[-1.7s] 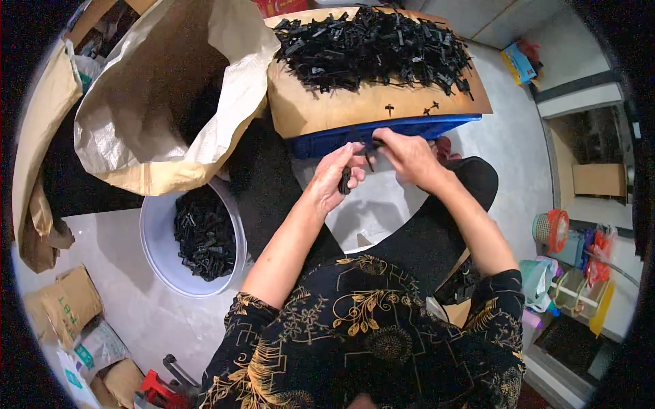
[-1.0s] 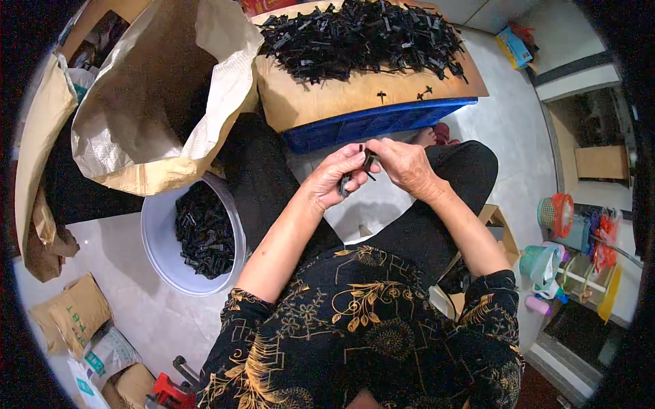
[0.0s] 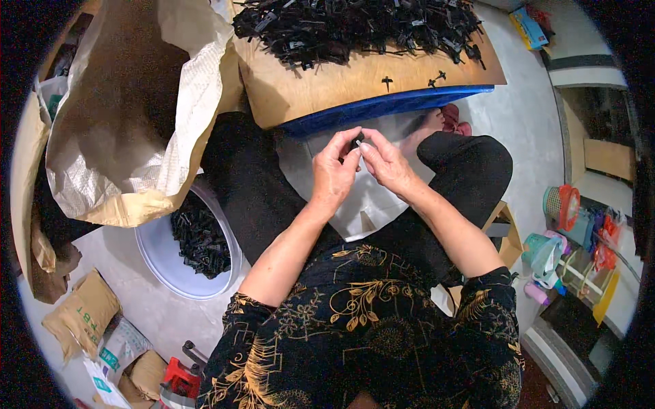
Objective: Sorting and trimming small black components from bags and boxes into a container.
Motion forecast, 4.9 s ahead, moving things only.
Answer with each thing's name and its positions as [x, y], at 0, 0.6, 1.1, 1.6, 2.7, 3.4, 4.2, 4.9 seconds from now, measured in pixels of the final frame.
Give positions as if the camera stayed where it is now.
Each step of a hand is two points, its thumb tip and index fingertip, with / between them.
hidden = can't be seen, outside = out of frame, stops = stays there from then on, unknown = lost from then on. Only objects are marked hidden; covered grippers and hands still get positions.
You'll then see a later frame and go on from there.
small metal trimming blade: [359, 144] [361, 141] [374, 133] [373, 134] [355, 151] [341, 145] hidden hidden
black plastic component: [356, 142] [339, 131] [350, 150] [345, 143] [346, 149] [330, 149] hidden hidden
black plastic component: hidden hidden hidden hidden hidden hidden [392, 60] [362, 144]
left hand: [358, 151]/[358, 133] [341, 142]/[333, 122] [347, 152]/[347, 134] [339, 144]/[340, 127] [358, 156]/[351, 141] [339, 152]/[328, 137] [278, 207]/[267, 181] [358, 146]/[357, 122]
right hand: [362, 148]/[356, 137] [362, 144]/[356, 139] [365, 149]/[362, 146] [363, 149]/[360, 143] [361, 150]/[357, 159] [349, 144]/[348, 145] [407, 63]/[409, 60] [380, 160]/[377, 151]

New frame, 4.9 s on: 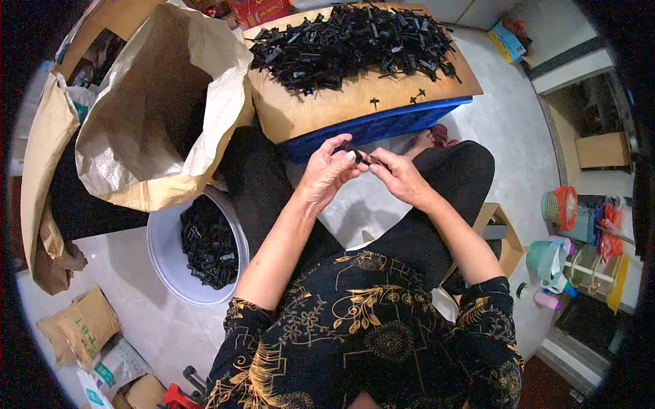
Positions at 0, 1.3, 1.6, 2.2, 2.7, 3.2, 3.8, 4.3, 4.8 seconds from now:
small metal trimming blade: hidden [352, 159] [356, 148] [369, 149] [368, 150] [359, 158] [356, 157] stops
black plastic component: [355, 154] [346, 162] [335, 149] [358, 169] [359, 168] [354, 155] [351, 157] [357, 151] [353, 151]
left hand: [351, 154]/[351, 137] [352, 166]/[346, 154] [346, 151]/[339, 143] [358, 164]/[365, 154] [365, 177]/[366, 157] [355, 164]/[356, 146] [355, 166]/[355, 148] [358, 160]/[360, 143] [354, 156]/[356, 139]
right hand: [372, 168]/[369, 161] [355, 164]/[355, 163] [357, 151]/[355, 149] [365, 161]/[356, 159] [360, 162]/[358, 159] [362, 157]/[352, 154] [357, 156]/[348, 152] stops

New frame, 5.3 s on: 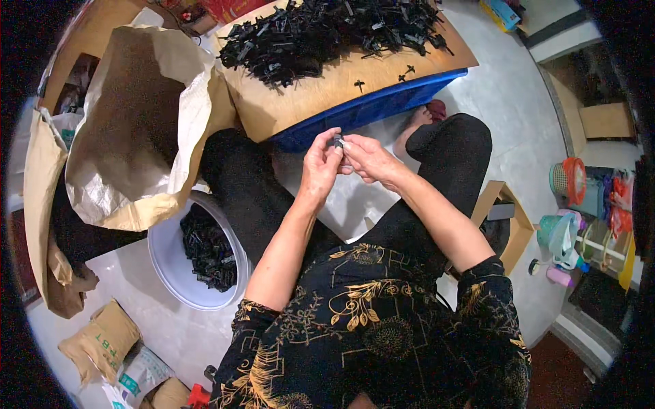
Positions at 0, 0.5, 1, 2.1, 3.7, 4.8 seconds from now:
small metal trimming blade: [342, 142] [343, 144] [342, 145] [402, 76] [239, 178] [338, 94]
black plastic component: [337, 141] [337, 141] [338, 142] hidden [233, 190] hidden
left hand: [342, 146]/[340, 131] [343, 148]/[342, 130] [342, 150]/[341, 133] [360, 86]/[353, 81] [223, 204]/[219, 194] [260, 54]/[253, 33]
right hand: [344, 143]/[335, 146] [345, 144]/[339, 151] [343, 146]/[339, 154] [401, 80]/[412, 72] [245, 191]/[252, 192] [339, 103]/[343, 108]

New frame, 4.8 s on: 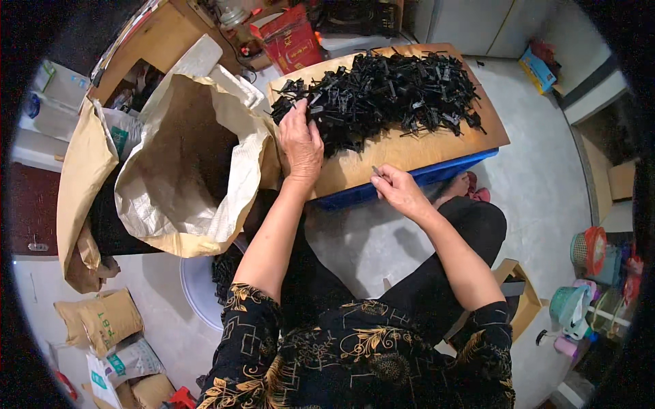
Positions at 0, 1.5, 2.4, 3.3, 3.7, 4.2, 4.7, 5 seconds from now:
small metal trimming blade: [376, 171] [377, 183] [367, 202] [371, 184] [375, 194] [372, 195] [366, 198] [366, 197]
left hand: [311, 122]/[307, 102] [372, 220]/[374, 185] [370, 208]/[367, 196] [365, 201]/[366, 177] [367, 217]/[378, 191] [363, 203]/[365, 188] stops
right hand: [374, 180]/[378, 184] [374, 192]/[373, 202] [370, 204]/[370, 213] [371, 189]/[363, 190] [376, 203]/[373, 214] [376, 195]/[367, 194] [368, 197]/[361, 193] [367, 198]/[360, 193]

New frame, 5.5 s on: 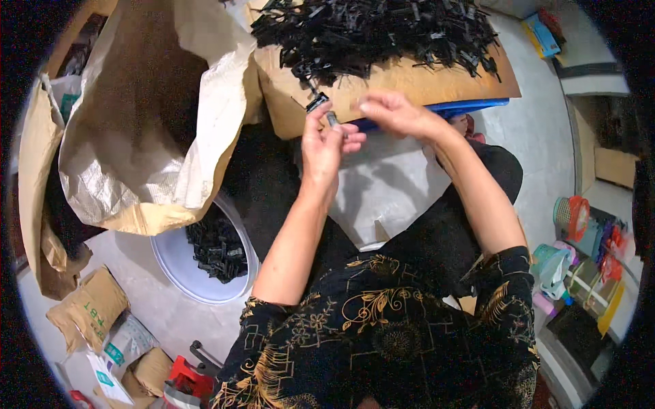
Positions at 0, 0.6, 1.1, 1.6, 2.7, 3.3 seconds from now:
small metal trimming blade: hidden hidden hidden hidden [375, 143] [388, 123]
black plastic component: [334, 122] [342, 144] [354, 178] [360, 189] hidden [349, 164]
black plastic component: [316, 102] [328, 98] [385, 149] [385, 167] [370, 144] [360, 135]
left hand: [341, 125]/[332, 106] [334, 123]/[344, 124] [364, 130]/[387, 139] [385, 159]/[395, 151] [375, 153]/[369, 136] [359, 132]/[358, 110]
right hand: [359, 106]/[353, 102] [336, 100]/[328, 86] [397, 147]/[384, 130] [400, 165]/[383, 145] [380, 149]/[380, 150] [383, 136]/[375, 136]

